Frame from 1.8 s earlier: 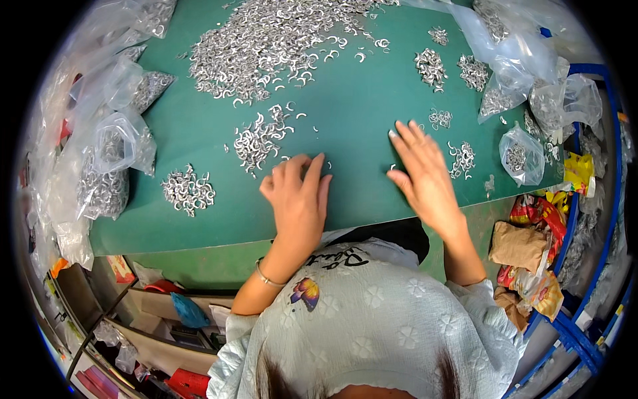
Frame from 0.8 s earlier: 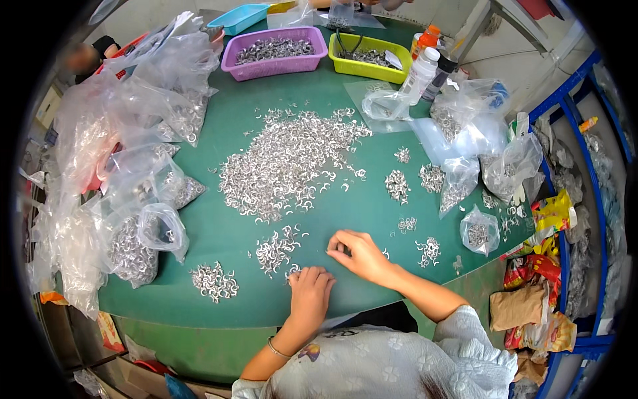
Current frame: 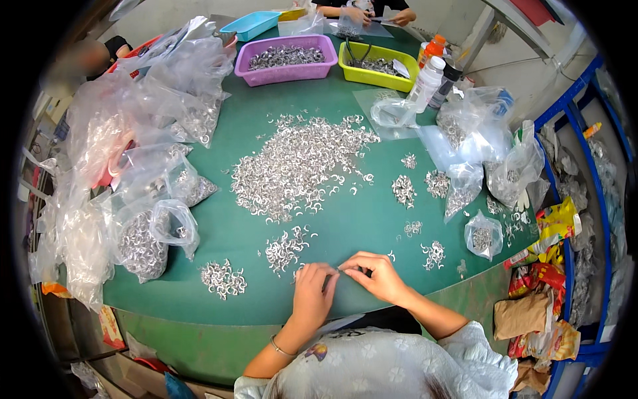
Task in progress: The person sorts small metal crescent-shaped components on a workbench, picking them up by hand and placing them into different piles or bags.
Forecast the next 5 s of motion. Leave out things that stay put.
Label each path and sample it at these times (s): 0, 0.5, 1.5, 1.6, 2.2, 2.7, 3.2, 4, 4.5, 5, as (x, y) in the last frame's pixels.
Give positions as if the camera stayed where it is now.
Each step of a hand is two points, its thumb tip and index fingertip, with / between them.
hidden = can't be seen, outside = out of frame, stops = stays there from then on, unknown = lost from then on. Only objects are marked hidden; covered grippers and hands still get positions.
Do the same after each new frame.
small bunch of metal crescents: (298, 273) (298, 273) (298, 273) (298, 273) (317, 290) (320, 293) (315, 294) (307, 296) (301, 296) (298, 297)
small metal piece: (338, 269) (348, 268) (412, 164) (412, 160) hidden hidden hidden hidden hidden hidden
left hand: (335, 277)/(333, 274) (347, 277)/(347, 274) (337, 285)/(340, 272) (323, 286)/(324, 274) (316, 301)/(313, 286) (313, 308)/(311, 293) (307, 301)/(304, 288) (308, 303)/(306, 292) (313, 303)/(309, 288) (340, 312)/(345, 303)
right hand: (348, 273)/(342, 267) (357, 276)/(354, 269) (416, 166)/(415, 164) (414, 161)/(414, 157) (347, 286)/(341, 271) (345, 291)/(340, 282) (350, 291)/(348, 284) (362, 289)/(361, 278) (395, 266)/(401, 253) (394, 269)/(390, 255)

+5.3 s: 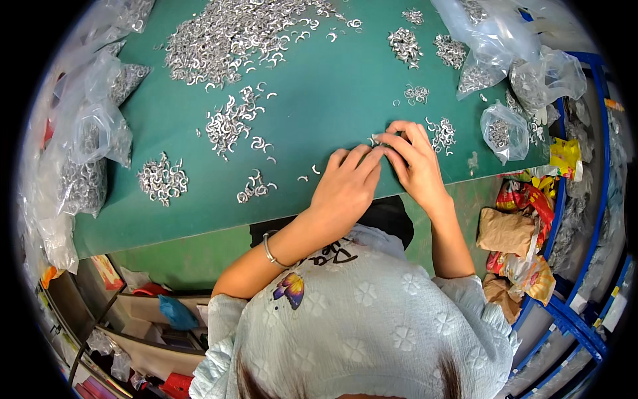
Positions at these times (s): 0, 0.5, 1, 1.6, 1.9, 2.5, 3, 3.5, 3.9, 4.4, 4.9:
small bunch of metal crescents: (255, 187) (257, 186) (259, 185) (275, 184) (275, 184) (266, 184) (245, 188) (247, 187) (248, 187) (247, 191) (267, 185)
single metal crescent: (375, 143) (325, 139) stops
left hand: (368, 183)/(374, 165) (283, 167)/(289, 146) (253, 195)/(251, 179) (267, 200)/(270, 179) (275, 195)/(269, 174) (258, 192)/(252, 174) (264, 196)/(260, 182) (274, 197)/(265, 187) (261, 193)/(251, 178) (257, 199)/(246, 181) (266, 191)/(265, 178)
right hand: (386, 151)/(379, 135) (377, 172)/(373, 146) (360, 206)/(354, 159) (393, 172)/(410, 133) (307, 194)/(292, 149) (370, 194)/(382, 146) (320, 211)/(303, 167) (307, 219)/(286, 181) (299, 195)/(287, 183) (305, 189)/(301, 179) (389, 105)/(392, 103)

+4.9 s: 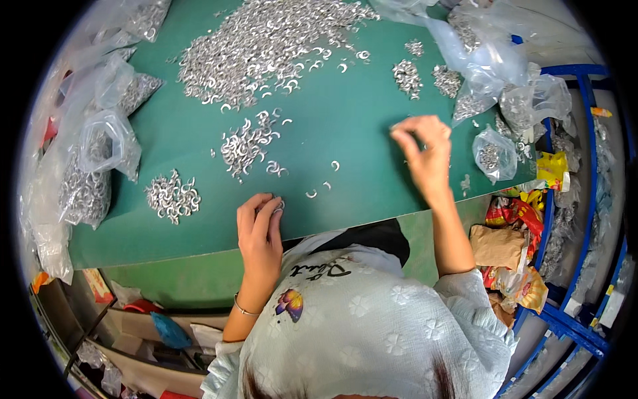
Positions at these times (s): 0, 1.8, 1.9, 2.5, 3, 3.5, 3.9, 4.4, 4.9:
single metal crescent: (336, 166) (331, 186) hidden hidden hidden hidden hidden hidden hidden
left hand: (276, 212)/(276, 200) (280, 207)/(279, 196) (268, 203)/(268, 194) (279, 212)/(279, 196) (299, 218)/(300, 205) (314, 232)/(322, 222) (328, 218)/(331, 204) (317, 219)/(319, 200) (322, 211)/(320, 195)
right hand: (393, 134)/(396, 132) (331, 232)/(315, 202) (337, 217)/(330, 195) (336, 208)/(334, 196) (343, 207)/(342, 194) (350, 205)/(350, 197) (356, 217)/(359, 199) (353, 215)/(356, 202) (367, 191)/(371, 179)

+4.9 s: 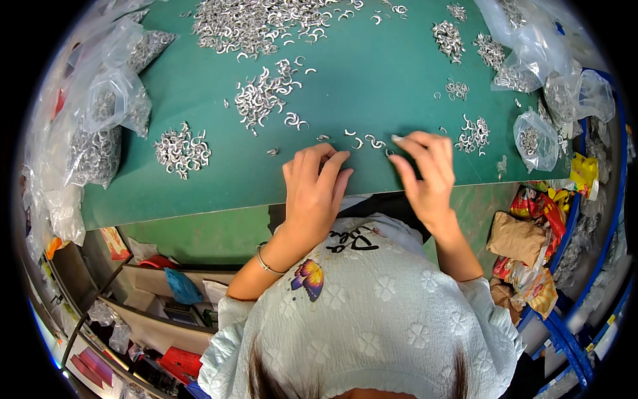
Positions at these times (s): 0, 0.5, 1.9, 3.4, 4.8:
small metal piece: (323, 138) (323, 138) (323, 138) hidden (357, 162)
left hand: (344, 173)/(343, 154) (343, 183)/(346, 163) (353, 181)/(355, 168) (317, 161)/(323, 144) (352, 169)/(359, 162)
right hand: (396, 155)/(402, 143) (387, 162)/(390, 152) (366, 141)/(366, 130) (390, 202)/(395, 157) (362, 174)/(363, 163)

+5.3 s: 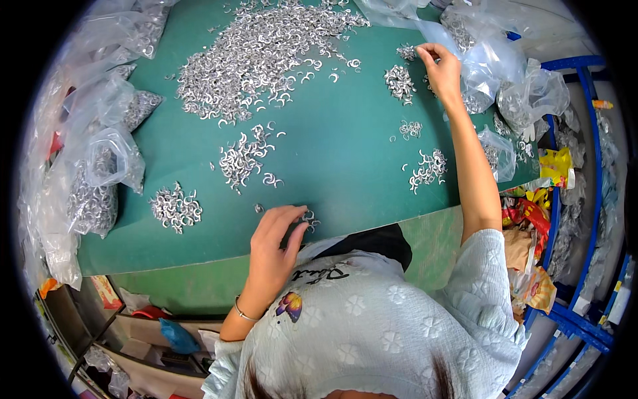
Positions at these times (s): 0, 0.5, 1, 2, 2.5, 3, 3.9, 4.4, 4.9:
small bunch of metal crescents: (308, 219) (308, 219) (307, 219) (304, 246) (303, 259) (304, 229) (302, 226) (313, 210) (296, 197)
small metal piece: hidden hidden hidden hidden hidden (312, 225) (322, 207) (328, 197) (315, 152)
left hand: (301, 225)/(301, 208) (307, 236)/(305, 220) (303, 236)/(300, 222) (301, 231)/(330, 230) (289, 234)/(332, 228) (262, 201)/(323, 188) (264, 199)/(315, 187) (297, 191)/(327, 174) (289, 172)/(303, 150)
right hand: (419, 51)/(420, 50) (406, 63)/(413, 58) (399, 51)/(412, 50) (329, 258)/(305, 236) (335, 229)/(326, 223) (318, 236)/(310, 224) (310, 237)/(300, 233) (332, 200)/(329, 194) (320, 155)/(316, 148)

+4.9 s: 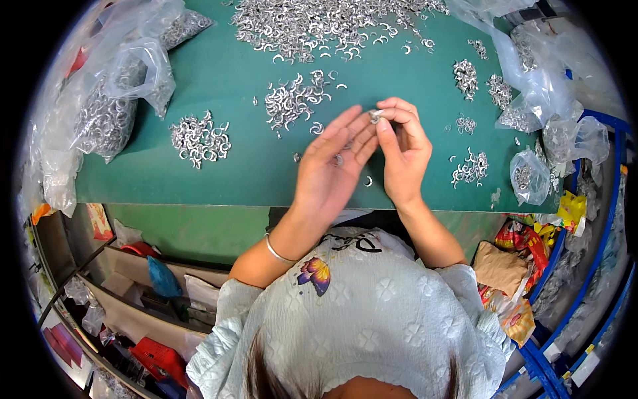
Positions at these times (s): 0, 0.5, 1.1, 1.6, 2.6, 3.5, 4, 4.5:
small bunch of metal crescents: (341, 157) (336, 223) hidden hidden hidden hidden hidden hidden
medium pile of metal crescents: (294, 100) (294, 100) (294, 100) (294, 100) (350, 118) (343, 118) stops
small metal piece: (375, 117) (453, 99) (505, 92) hidden hidden hidden hidden hidden
left hand: (343, 128)/(360, 111) (341, 208)/(364, 213) (341, 218)/(363, 215) (170, 154)/(176, 135) (279, 142)/(287, 129) (286, 141)/(287, 125) (290, 148)/(286, 128) (278, 136)/(281, 113)
right hand: (379, 121)/(378, 112) (368, 213)/(367, 207) (506, 95)/(507, 92) (419, 127)/(417, 118) (341, 116)/(333, 102) (326, 132)/(325, 124) (338, 127)/(339, 122) (483, 59)/(485, 58)

